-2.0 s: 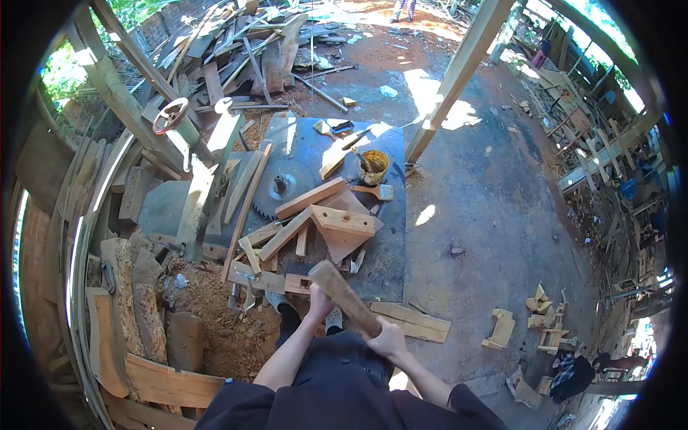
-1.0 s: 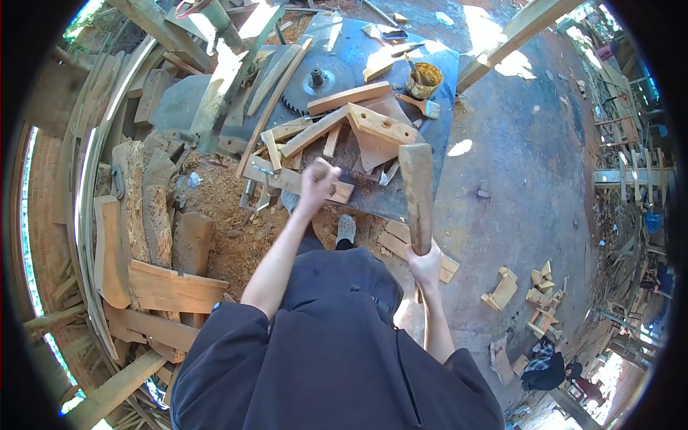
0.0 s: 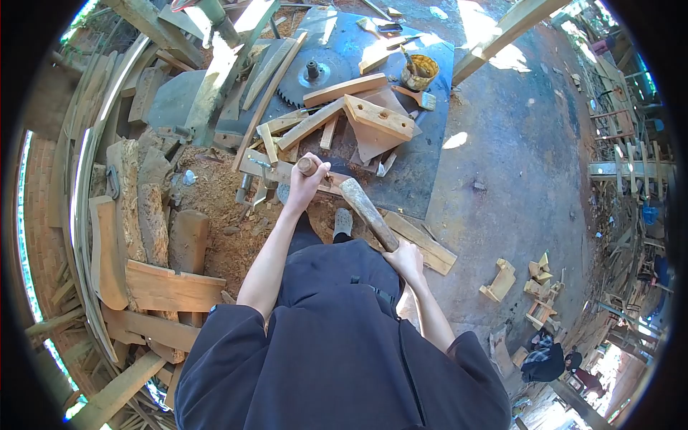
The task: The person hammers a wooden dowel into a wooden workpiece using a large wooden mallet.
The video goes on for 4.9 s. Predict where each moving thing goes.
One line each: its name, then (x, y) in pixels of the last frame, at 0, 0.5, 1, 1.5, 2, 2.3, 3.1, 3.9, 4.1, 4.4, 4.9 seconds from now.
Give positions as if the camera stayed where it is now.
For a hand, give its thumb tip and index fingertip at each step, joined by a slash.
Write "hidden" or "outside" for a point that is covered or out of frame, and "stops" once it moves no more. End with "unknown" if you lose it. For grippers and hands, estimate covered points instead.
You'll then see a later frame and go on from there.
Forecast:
large wooden mallet: (373, 218) (373, 217) (373, 217) (373, 217) (374, 216) (374, 216) (385, 194) (369, 204) (369, 215) (380, 217) (410, 215)
wooden-handled chisel: (308, 168) (312, 171) (315, 170) (316, 169) (319, 173) (320, 173) (319, 177) (339, 185) (343, 187) (350, 190) (357, 194)
left hand: (328, 164)/(322, 172) (331, 167)/(325, 173) (334, 167)/(328, 172) (335, 166)/(329, 172) (337, 169)/(331, 174) (338, 169)/(332, 175) (338, 171)/(332, 177) (359, 184)/(355, 181) (363, 188)/(355, 188) (362, 184)/(356, 185) (367, 195)/(364, 190)
right hand: (386, 252)/(396, 247) (387, 252)/(396, 247) (387, 251)/(396, 247) (388, 250)/(397, 246) (389, 251)/(398, 246) (389, 250)/(399, 246) (396, 232)/(404, 224) (381, 252)/(393, 243) (371, 260)/(381, 250) (369, 257)/(376, 259) (380, 256)/(382, 264)

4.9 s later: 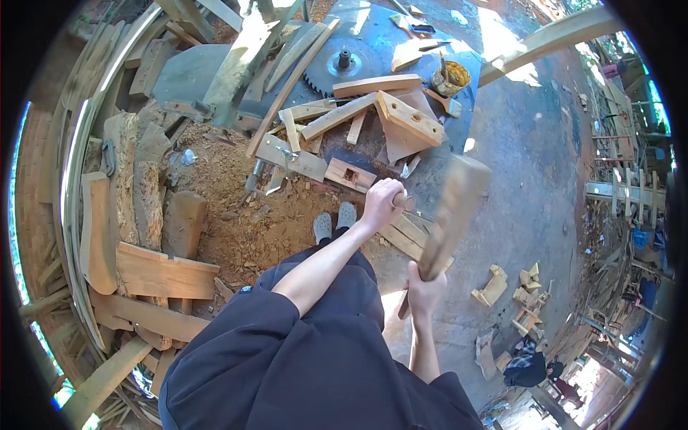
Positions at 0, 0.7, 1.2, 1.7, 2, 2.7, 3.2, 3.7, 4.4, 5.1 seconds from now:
large wooden mallet: (447, 225) (443, 225) (402, 233) (393, 240) (402, 243) (423, 205) (425, 194) (428, 194) (398, 210) (377, 207)
wooden-handled chisel: (391, 197) (384, 174) (311, 141) (347, 174) (338, 180) (368, 197) (357, 185) (357, 166) (311, 213) (318, 174)
wooden block with square mortise: (350, 175) (350, 175) (350, 175) (361, 180) (364, 177) (385, 169) (370, 149) (367, 160) (353, 169) (343, 170)
left hand: (400, 199)/(400, 193) (399, 176)/(391, 175) (332, 133)/(325, 141) (347, 178)/(357, 159) (354, 184)/(358, 165) (372, 153)/(385, 163) (350, 138)/(372, 150) (372, 169)/(358, 143) (350, 191)/(331, 178) (335, 173)/(325, 177)
right hand: (414, 262)/(415, 270) (417, 265)/(421, 271) (400, 273)/(406, 278) (394, 278)/(404, 277) (402, 279)/(414, 280) (423, 244)/(428, 237) (424, 235)/(428, 225) (427, 231)/(431, 230) (404, 242)/(413, 245) (385, 238)/(396, 241)

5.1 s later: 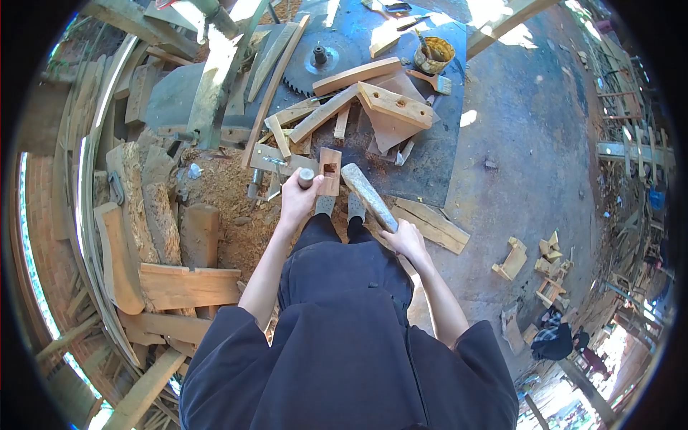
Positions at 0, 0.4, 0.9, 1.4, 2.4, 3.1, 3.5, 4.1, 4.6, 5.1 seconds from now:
large wooden mallet: (372, 201) (361, 204) (354, 210) hidden hidden (357, 204) (357, 204) (354, 192) (354, 196) (358, 208)
wooden-handled chisel: (305, 180) (294, 160) (305, 157) (308, 153) (311, 155) (311, 156) (316, 157) (327, 163) (334, 169) (303, 175)
wooden block with square mortise: (329, 172) (319, 183) stops
left hand: (322, 176)/(313, 181) (317, 153)/(308, 160) (327, 150)/(319, 158) (327, 145)/(321, 153) (330, 147)/(323, 154) (330, 147)/(323, 154) (335, 152)/(327, 157) (342, 162)/(334, 160) (349, 169)/(350, 156) (324, 172)/(317, 170)
right hand: (382, 232)/(395, 232) (361, 238)/(377, 239) (349, 244)/(364, 246) unknown

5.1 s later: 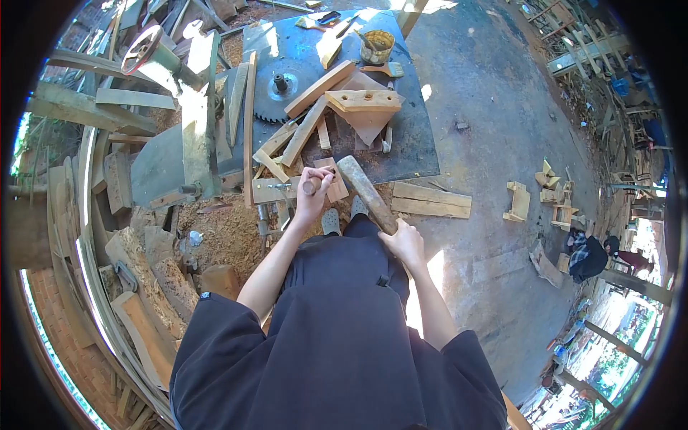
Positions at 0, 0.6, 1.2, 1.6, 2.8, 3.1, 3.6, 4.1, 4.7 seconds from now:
large wooden mallet: (370, 198) (366, 201) (366, 200) (361, 183) (377, 182) (385, 183) (368, 199) (358, 183) (361, 171)
wooden-handled chisel: (312, 186) (309, 201) (311, 194) (311, 191) (342, 180) (308, 185) (315, 205) (351, 209) (339, 215)
left hand: (329, 176)/(323, 176) (329, 197)/(324, 191) (329, 188)/(324, 185) (329, 187)/(325, 182) (352, 181)/(347, 174) (325, 183)/(323, 179) (329, 204)/(327, 195) (353, 209)/(355, 197) (349, 213)/(346, 206)
right hand: (381, 234)/(396, 229) (375, 233)/(389, 228) (373, 232)/(388, 228) (375, 221)/(391, 215) (388, 227)/(399, 220) (395, 222)/(407, 216) (377, 231)/(390, 225) (370, 215)/(384, 207) (377, 200)/(387, 195)

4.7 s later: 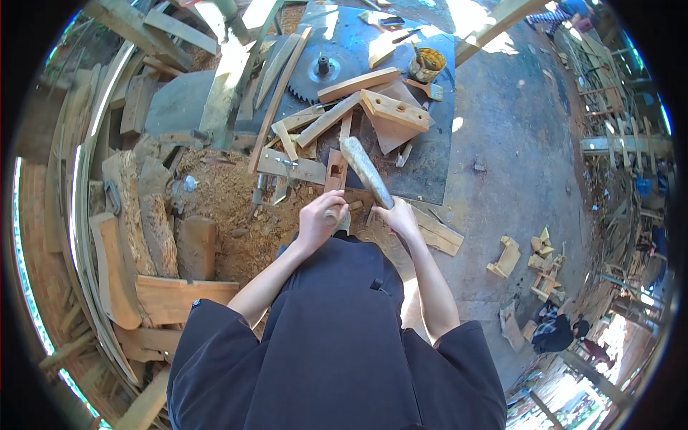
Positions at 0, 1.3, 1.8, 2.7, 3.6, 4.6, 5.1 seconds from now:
large wooden mallet: (369, 175) (397, 201) (394, 214) (392, 219) (392, 218) (392, 218) (397, 196)
wooden-handled chisel: (333, 210) (336, 191) (333, 179) (324, 168) (325, 171) (333, 179) (337, 181)
wooden block with square mortise: (337, 172) (356, 176) stops
left hand: (344, 211)/(343, 203) (341, 189)/(337, 176) (332, 182)/(330, 172) (348, 162)/(338, 166) (346, 165)/(338, 164) (353, 171)/(344, 175) (355, 174)/(348, 177)
right hand: (374, 208)/(385, 207) (396, 228)/(406, 232) (393, 238)/(403, 244) (392, 245)/(401, 248) (392, 245)/(400, 248) (393, 245)/(400, 248) (405, 233)/(417, 227)

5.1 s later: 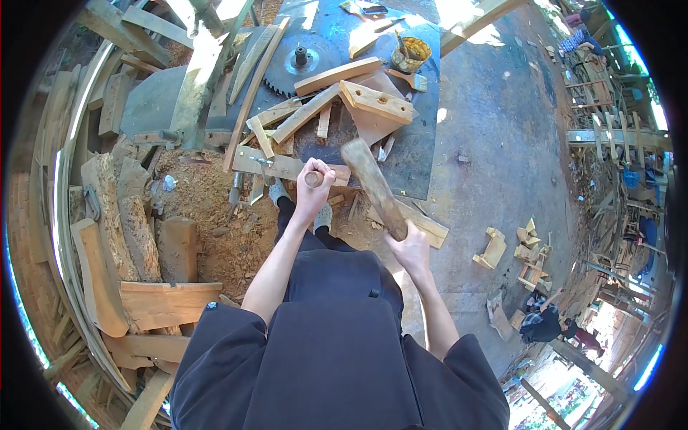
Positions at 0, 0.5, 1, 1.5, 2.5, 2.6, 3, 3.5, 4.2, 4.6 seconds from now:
large wooden mallet: (378, 193) (333, 200) (362, 195) (416, 200) (382, 214) (382, 213) (382, 217) (293, 208) (362, 201) (411, 193)
wooden-handled chisel: (314, 180) (330, 182) (345, 184) (360, 187) (303, 162) (304, 164) (306, 165) (315, 167) (353, 191) (371, 203)
left hand: (334, 172)/(326, 175) (341, 175)/(333, 179) (353, 177)/(348, 176) (369, 187)/(366, 181) (322, 158)/(314, 160) (322, 159)/(315, 161) (324, 158)/(317, 160) (334, 162)/(327, 166) (366, 165)/(356, 172) (382, 207)/(385, 202)
right hand: (388, 232)/(400, 225) (387, 242)/(404, 223) (388, 239)/(397, 229) (406, 240)/(417, 235) (389, 251)/(399, 245) (389, 250)/(400, 243) (387, 254)/(399, 246) (371, 240)/(390, 220) (379, 247)/(397, 229) (402, 234)/(414, 228)

